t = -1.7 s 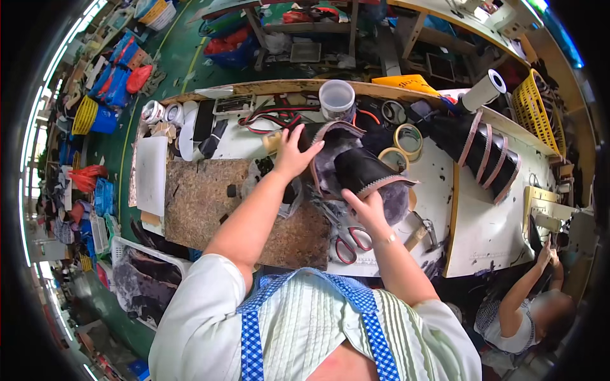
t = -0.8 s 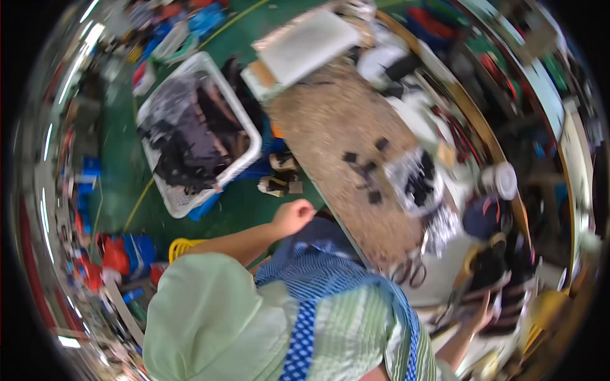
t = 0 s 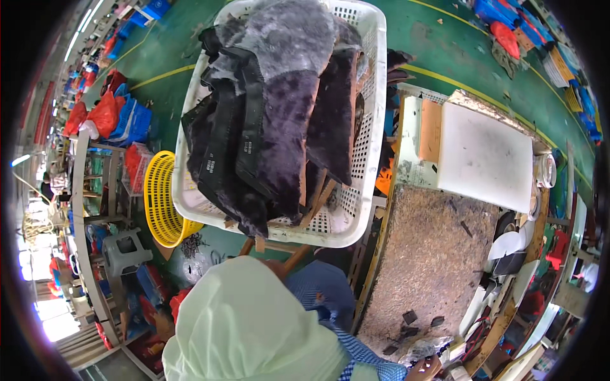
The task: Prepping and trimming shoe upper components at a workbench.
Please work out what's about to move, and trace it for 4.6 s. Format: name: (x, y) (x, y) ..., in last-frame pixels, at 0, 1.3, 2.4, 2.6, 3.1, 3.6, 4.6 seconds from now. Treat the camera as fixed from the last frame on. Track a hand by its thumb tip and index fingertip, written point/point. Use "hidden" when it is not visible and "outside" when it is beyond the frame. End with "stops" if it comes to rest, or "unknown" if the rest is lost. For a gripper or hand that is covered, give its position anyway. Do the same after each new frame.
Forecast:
black fur-lined boot upper: (282, 105) (512, 116) (391, 350) (390, 363) (382, 374) (389, 369) (385, 377)
left hand: (285, 280)/(289, 277) (392, 32)/(402, 13) (411, 323)/(422, 318) (359, 361)/(373, 368) (375, 356)/(374, 352) (375, 362)/(377, 360) (367, 359)/(373, 359)
right hand: (424, 360)/(434, 353) outside (375, 348)/(380, 349) (386, 352)/(390, 352) (367, 360)/(367, 358) (383, 364)/(393, 365) (370, 373)/(373, 368)

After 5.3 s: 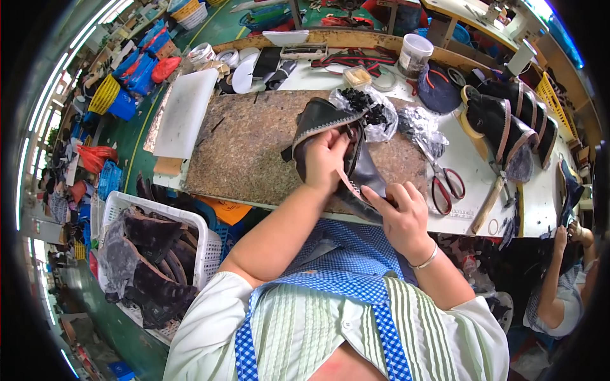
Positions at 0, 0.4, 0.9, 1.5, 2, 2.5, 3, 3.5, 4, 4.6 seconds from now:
black fur-lined boot upper: (348, 157) (345, 161) (340, 155) (343, 159) (349, 159) (353, 161) (355, 162) (361, 167) (351, 183) (328, 213)
left hand: (350, 134)/(354, 139) (335, 169)/(340, 161) (330, 177)/(338, 175) (329, 178)/(333, 177) (325, 185)/(331, 185) (332, 183)/(331, 184) (334, 184)/(336, 186) (342, 188)/(348, 174) (349, 221)/(346, 222) (286, 270)/(296, 264)
right hand: (394, 204)/(377, 184) (394, 201)/(375, 176) (380, 196)/(360, 174) (339, 193)/(337, 191) (341, 173)/(337, 174) (346, 179)/(341, 174) (348, 188)/(345, 180) (357, 197)/(360, 189) (358, 211)/(360, 204) (343, 187)/(339, 173)

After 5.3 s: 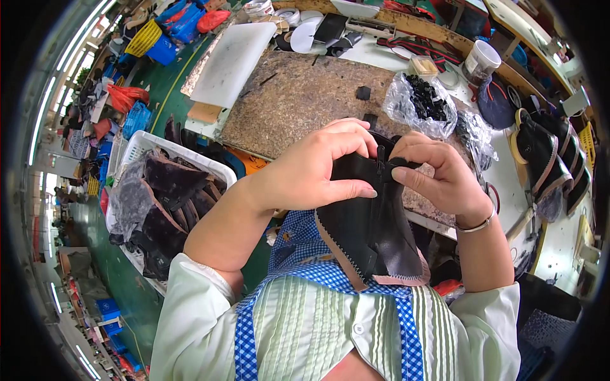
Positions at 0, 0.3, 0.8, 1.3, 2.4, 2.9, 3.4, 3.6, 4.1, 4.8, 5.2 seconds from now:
black fur-lined boot upper: (370, 217) (377, 222) (376, 218) (377, 215) (380, 207) (383, 212) (385, 210) (385, 209) (386, 206) (394, 187) (393, 169)
left hand: (367, 198)/(361, 169) (365, 195)/(359, 179) (363, 193)/(360, 173) (369, 187)/(360, 169) (372, 181)/(370, 161) (391, 167)/(388, 166) (394, 164)/(389, 167) (391, 161)/(390, 164) (392, 158)/(394, 157) (409, 112)/(403, 121) (412, 120)/(405, 111)
right hand: (394, 176)/(396, 169) (395, 183)/(397, 175) (399, 171)/(401, 160) (398, 172)/(399, 160) (401, 179)/(397, 145) (400, 185)/(410, 185) (397, 193)/(408, 187) (395, 193)/(405, 187) (404, 191)/(411, 178) (414, 148)/(418, 136) (396, 181)/(397, 173)

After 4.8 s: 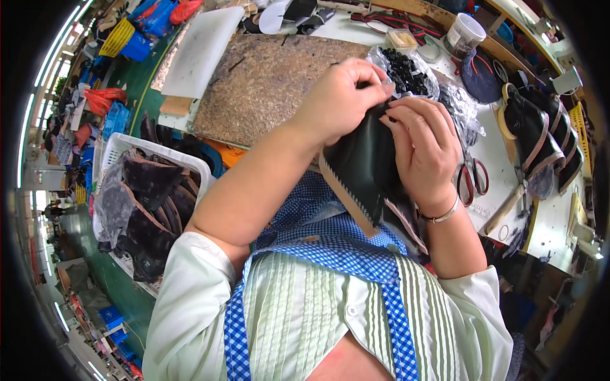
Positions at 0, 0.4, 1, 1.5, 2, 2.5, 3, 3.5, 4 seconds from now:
black fur-lined boot upper: (370, 170) (370, 149) (357, 140) (360, 142) (355, 138) (349, 135) (348, 131) (378, 141) (379, 174)
left hand: (383, 88)/(377, 97) (389, 97)/(381, 88) (336, 145)/(331, 144) (341, 179)/(339, 172) (330, 176)/(329, 170) (324, 170)/(325, 160) (325, 169)/(323, 159) (348, 177)/(357, 173) (337, 211)/(350, 199)
right hand: (390, 127)/(393, 114) (373, 162)/(374, 154) (368, 159)/(370, 153) (366, 155)/(368, 150) (347, 173)/(350, 164) (352, 156)/(343, 149) (351, 155)/(344, 147) (418, 85)/(424, 82) (414, 185)/(423, 116)

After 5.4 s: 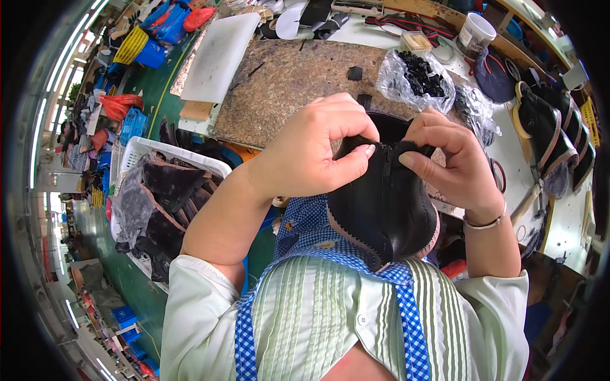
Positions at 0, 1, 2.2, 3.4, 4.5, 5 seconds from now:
black fur-lined boot upper: (383, 198) (380, 199) (386, 195) (381, 177) (373, 177) (368, 175)
left hand: (360, 154)/(368, 145) (370, 158)/(380, 150) (363, 160)/(374, 149) (373, 189)/(360, 123) (366, 191)/(342, 120) (365, 188)/(332, 118)
right hand: (406, 162)/(408, 151) (386, 174)/(394, 133) (399, 156)/(401, 146) (409, 155)/(409, 106) (415, 146)/(422, 135) (401, 142)/(400, 132)

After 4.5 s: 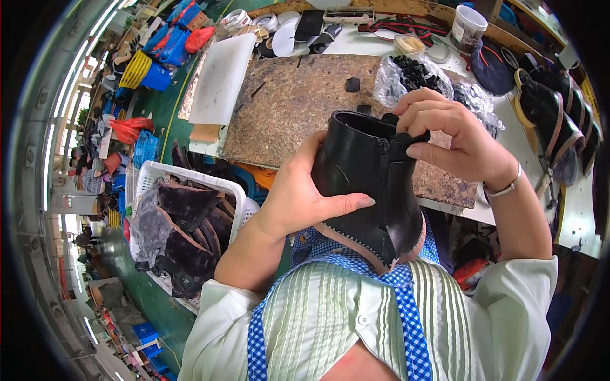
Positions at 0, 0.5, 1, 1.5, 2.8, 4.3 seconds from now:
black fur-lined boot upper: (372, 189) (366, 186) (369, 189) (365, 190) (364, 194) (358, 205)
left hand: (366, 203)/(339, 136) (364, 200)/(329, 134) (361, 201)/(332, 135) (357, 197)/(334, 135) (357, 210)/(331, 142) (344, 160)/(347, 154)
right hand: (410, 154)/(415, 142) (395, 151)/(394, 142) (394, 154)/(393, 148) (389, 160)/(384, 145) (386, 167)/(383, 153) (369, 178)/(381, 128)

